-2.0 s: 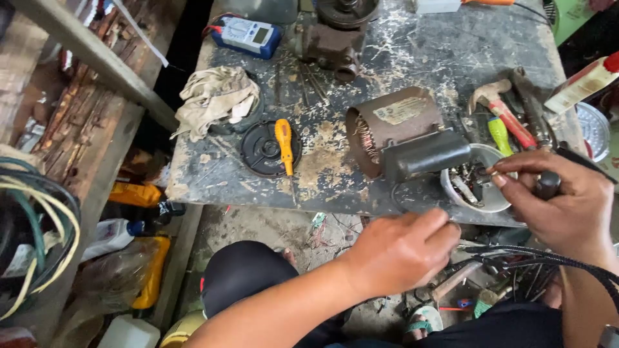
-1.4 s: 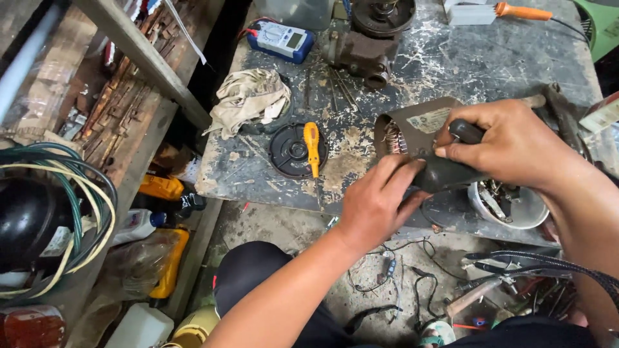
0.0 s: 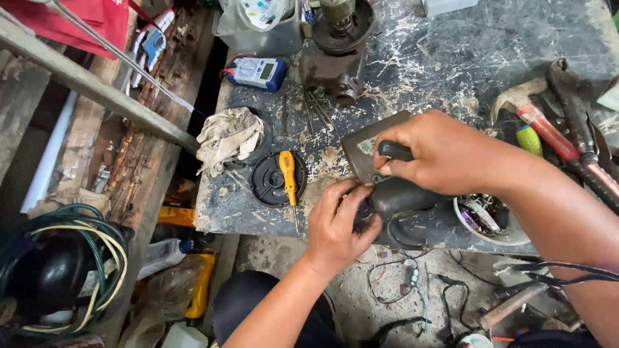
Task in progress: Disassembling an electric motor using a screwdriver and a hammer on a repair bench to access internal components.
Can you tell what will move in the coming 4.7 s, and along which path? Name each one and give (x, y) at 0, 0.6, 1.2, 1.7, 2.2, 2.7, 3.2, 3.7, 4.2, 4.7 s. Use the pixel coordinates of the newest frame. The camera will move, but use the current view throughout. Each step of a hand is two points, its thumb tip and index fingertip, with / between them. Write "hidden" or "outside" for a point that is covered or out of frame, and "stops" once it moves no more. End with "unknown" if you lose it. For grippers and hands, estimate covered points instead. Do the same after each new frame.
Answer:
brown motor housing with black capacitor cover: (389, 166) (384, 161) (376, 162) (397, 164) stops
black-handled screwdriver: (395, 151) (391, 156) (391, 160) (476, 143) (556, 201) outside (551, 180) stops
left hand: (377, 209)/(368, 187) (380, 211)/(369, 190) (375, 213)/(361, 188) (377, 213)/(365, 187) (386, 213)/(370, 186) (391, 226)/(371, 188) stops
right hand: (378, 166)/(383, 175) (372, 174)/(379, 175) (384, 178)/(388, 164) (438, 157)/(442, 146) (539, 205)/(528, 204) outside/(617, 172) (525, 182)/(535, 175) (542, 174)/(555, 168) (546, 174)/(555, 168) (545, 177)/(550, 173)

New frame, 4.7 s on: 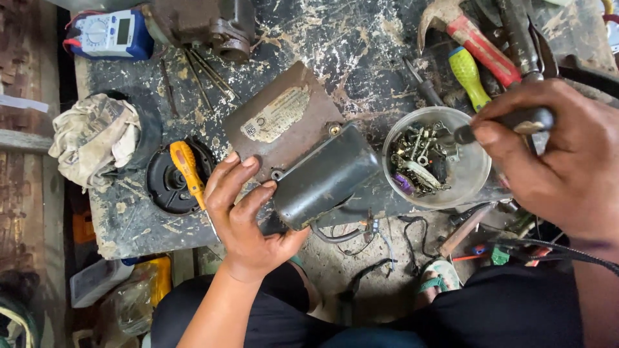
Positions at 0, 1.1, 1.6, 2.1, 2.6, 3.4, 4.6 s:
black-handled screwdriver: (488, 128) (483, 147) (504, 156) (442, 172) (438, 173) (458, 164) (429, 170)
left hand: (305, 231)/(270, 185) (305, 227)/(270, 185) (304, 227)/(271, 182) (303, 222)/(274, 181) (297, 208)/(275, 184) stops
right hand: (479, 124)/(485, 115) (466, 141)/(476, 133) (483, 155)/(479, 139) (451, 173)/(418, 167) (452, 175)/(432, 168) (462, 160)/(441, 152) (440, 167)/(420, 163)

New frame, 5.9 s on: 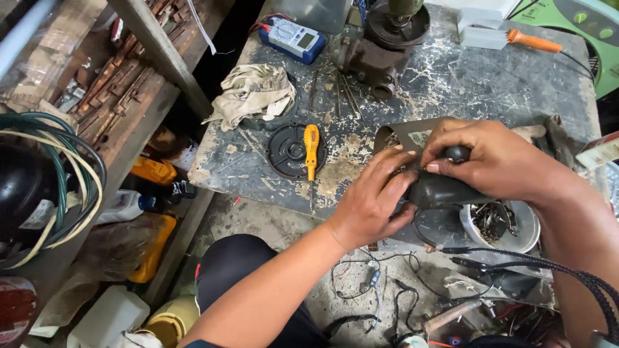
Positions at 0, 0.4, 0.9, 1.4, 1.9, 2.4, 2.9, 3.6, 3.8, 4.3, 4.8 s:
brown motor housing with black capacitor cover: (424, 155) (420, 158) (426, 158) (439, 161) (440, 158) (437, 157) (436, 156) (436, 156) (434, 155) (435, 155) (448, 162)
black-handled screwdriver: (457, 154) (448, 157) (465, 149) (504, 178) (490, 180) (472, 186) (468, 182) (463, 188) (456, 184) (455, 187) (537, 185)
left hand: (417, 204)/(415, 173) (417, 203)/(413, 170) (419, 206)/(417, 169) (418, 203)/(419, 170) (419, 205)/(419, 170) (416, 205)/(417, 170) (416, 202)/(416, 170) (415, 200)/(415, 171) (415, 198)/(415, 172) (416, 200)/(417, 172) (434, 221)/(426, 171)
right hand: (430, 168)/(422, 169) (432, 173)/(424, 163) (436, 169)/(432, 154) (533, 180)/(542, 170) (512, 182)/(524, 169) (479, 200)/(484, 174) (472, 201)/(485, 169) (468, 210)/(489, 208) (481, 216)/(465, 189) (466, 220)/(477, 207) (551, 203)/(559, 178)

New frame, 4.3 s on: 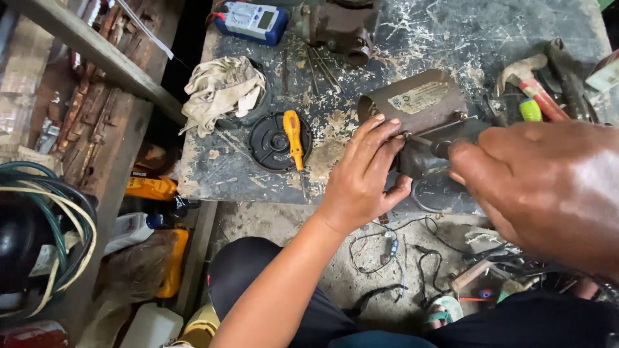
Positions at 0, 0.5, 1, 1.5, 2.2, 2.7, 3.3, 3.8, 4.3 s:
brown motor housing with black capacitor cover: (419, 118) (431, 124) (442, 119) (440, 117) (431, 117) (428, 116) (434, 117) (434, 118) (439, 120)
black-handled screwdriver: (445, 149) (536, 129) (524, 134) (526, 132) (502, 129) (522, 134) (512, 135) (507, 131) (511, 136)
left hand: (407, 170)/(402, 141) (428, 190)/(409, 139) (460, 169)/(448, 142) (457, 169)/(445, 142) (452, 166)/(438, 141) (453, 167)/(437, 141) (455, 168)/(440, 142) (453, 169)/(440, 141) (457, 173)/(440, 142)
right hand: (463, 183)/(472, 166) (555, 146)/(560, 116) (540, 145)/(551, 123) (546, 143)/(560, 124) (559, 151)/(518, 136) (554, 160)/(540, 131) (537, 170)/(525, 132) (537, 174)/(525, 117) (604, 152)/(570, 143)

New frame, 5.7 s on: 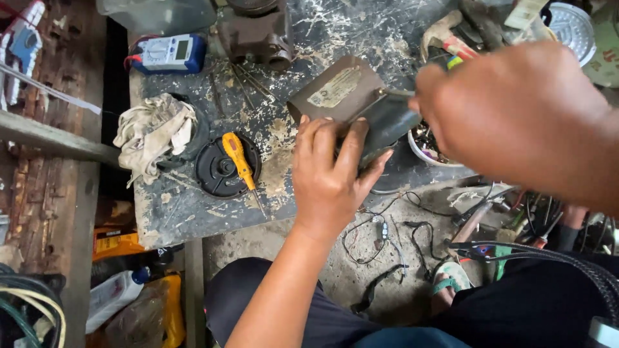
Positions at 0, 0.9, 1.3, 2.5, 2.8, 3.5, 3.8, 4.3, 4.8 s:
brown motor housing with black capacitor cover: (353, 103) (367, 108) (373, 107) (381, 104) (390, 102) (386, 104) (376, 113) (379, 93) (379, 73)
black-handled screwdriver: (411, 96) (516, 109) (504, 143) (421, 163) (411, 148) (462, 143) (472, 127) (472, 120) (462, 123)
small metal screw: hidden hidden hidden hidden hidden hidden (352, 125) (349, 111) (352, 107)
left hand: (390, 149)/(360, 124) (380, 167)/(361, 118) (374, 150)/(360, 109) (389, 150)/(389, 99) (398, 145)/(387, 100) (391, 147)/(378, 92) (385, 141)/(359, 76) (371, 131)/(370, 66) (389, 110)/(388, 60)
right hand: (435, 103)/(471, 100) (501, 120)/(507, 97) (498, 152)/(506, 133) (429, 170)/(438, 170) (417, 156)/(419, 146) (458, 145)/(462, 128) (467, 137)/(471, 118) (471, 127)/(475, 106) (462, 135)/(463, 110)

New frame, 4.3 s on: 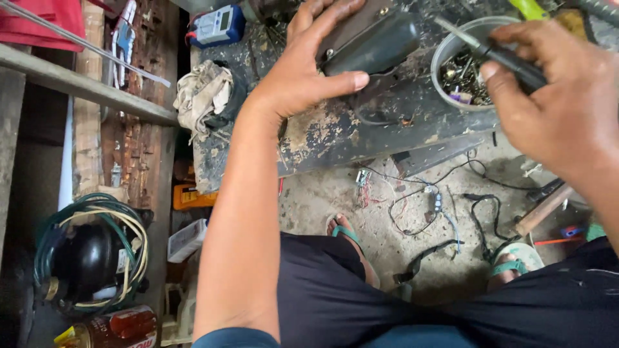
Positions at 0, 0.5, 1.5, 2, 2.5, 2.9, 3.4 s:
brown motor housing with black capacitor cover: (360, 31) (374, 12) (359, 21) (326, 37) (335, 17) (353, 2) outside
black-handled screwdriver: (493, 54) (483, 59) (560, 25) (463, 25) (437, 17) outside outside
small metal screw: (329, 54) (334, 50) (344, 42) (323, 52) (340, 30) (372, 4) outside
small brass screw: hidden hidden hidden (339, 6) outside outside outside
left hand: (363, 77)/(358, 5) (400, 55)/outside (362, 100)/(301, 16) (369, 107)/(287, 22) (383, 80)/(298, 28) (385, 86)/(308, 29) (328, 81)/(282, 42)
right hand: (491, 62)/(499, 36) (483, 74)/(486, 44) (539, 32)/outside (433, 42)/outside (411, 47)/outside (419, 17)/outside (509, 16)/outside

